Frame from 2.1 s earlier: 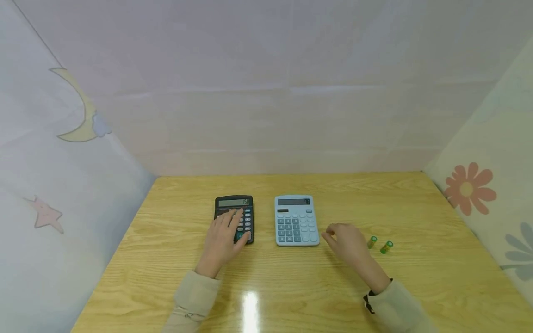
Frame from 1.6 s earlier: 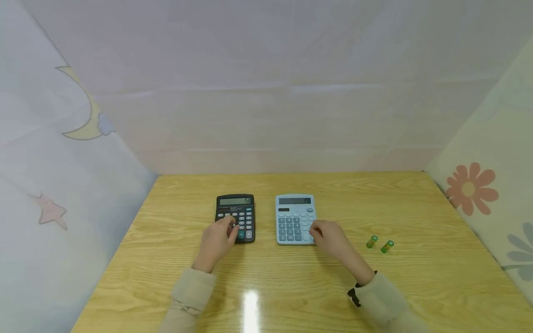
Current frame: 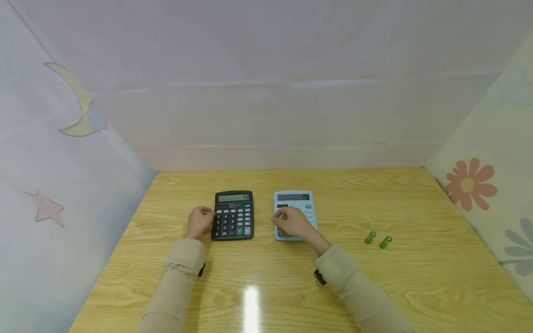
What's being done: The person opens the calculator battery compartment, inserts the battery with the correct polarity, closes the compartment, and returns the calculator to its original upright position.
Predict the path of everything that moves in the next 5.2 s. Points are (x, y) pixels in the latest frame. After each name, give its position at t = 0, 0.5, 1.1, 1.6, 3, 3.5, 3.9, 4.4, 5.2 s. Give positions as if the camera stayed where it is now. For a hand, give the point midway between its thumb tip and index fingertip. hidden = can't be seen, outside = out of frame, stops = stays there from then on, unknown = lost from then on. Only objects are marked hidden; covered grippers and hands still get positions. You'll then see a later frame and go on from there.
left hand: (217, 212) (219, 214) (220, 214) (220, 214) (225, 213) (228, 214) (228, 215) (231, 212) (235, 211)
right hand: (277, 221) (267, 219) (261, 215) (255, 216) (257, 214) (257, 211) (256, 211) (253, 209) (249, 206)

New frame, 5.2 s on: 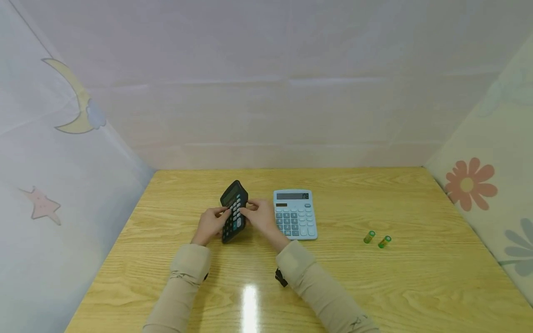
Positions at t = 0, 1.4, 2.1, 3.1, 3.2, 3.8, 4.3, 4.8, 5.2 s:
right hand: (248, 205) (238, 211) (235, 213) (240, 211) (240, 211) (239, 215) (240, 218) stops

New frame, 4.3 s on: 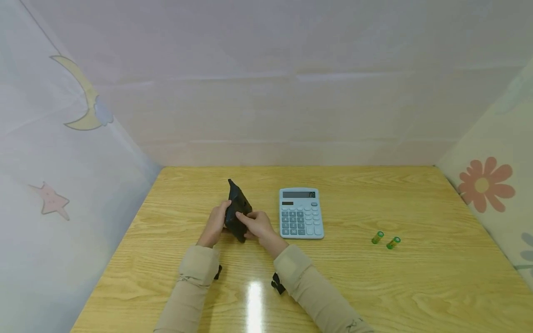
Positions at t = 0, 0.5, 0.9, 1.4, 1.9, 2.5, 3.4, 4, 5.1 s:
left hand: (238, 206) (236, 206) (235, 207) (232, 204) (228, 208) (226, 207) (225, 212) (225, 208) (231, 212)
right hand: (246, 216) (247, 218) (247, 218) (247, 220) (251, 216) (253, 214) (260, 213) (263, 211) (267, 212)

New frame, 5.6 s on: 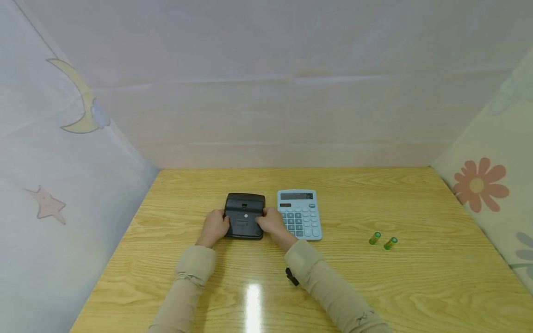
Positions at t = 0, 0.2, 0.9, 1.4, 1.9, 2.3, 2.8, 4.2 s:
left hand: (232, 217) (233, 218) (236, 222) (233, 222) (231, 229) stops
right hand: (266, 215) (266, 216) (265, 218) (265, 217) (256, 208) (251, 204) (250, 205) (249, 209)

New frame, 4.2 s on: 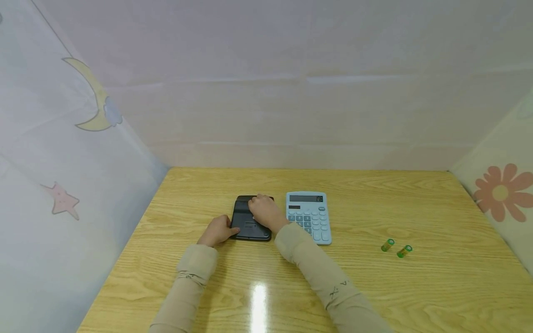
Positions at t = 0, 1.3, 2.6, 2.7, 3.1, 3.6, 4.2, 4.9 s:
black battery cover: (247, 203) (247, 202) (249, 197) (250, 197) (254, 197) (255, 200) (261, 205) (265, 212)
right hand: (257, 211) (257, 209) (260, 198) (260, 198) (263, 196) (264, 198) (270, 198) (273, 204)

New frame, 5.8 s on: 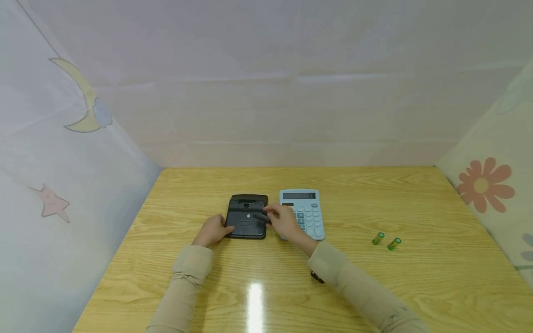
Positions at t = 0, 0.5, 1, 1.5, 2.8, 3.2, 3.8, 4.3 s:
black battery cover: (261, 217) (265, 227) (267, 237) (270, 251) (278, 261) stops
right hand: (271, 213) (273, 223) (276, 237) (278, 251) (285, 258) (290, 257) (298, 254) (307, 253)

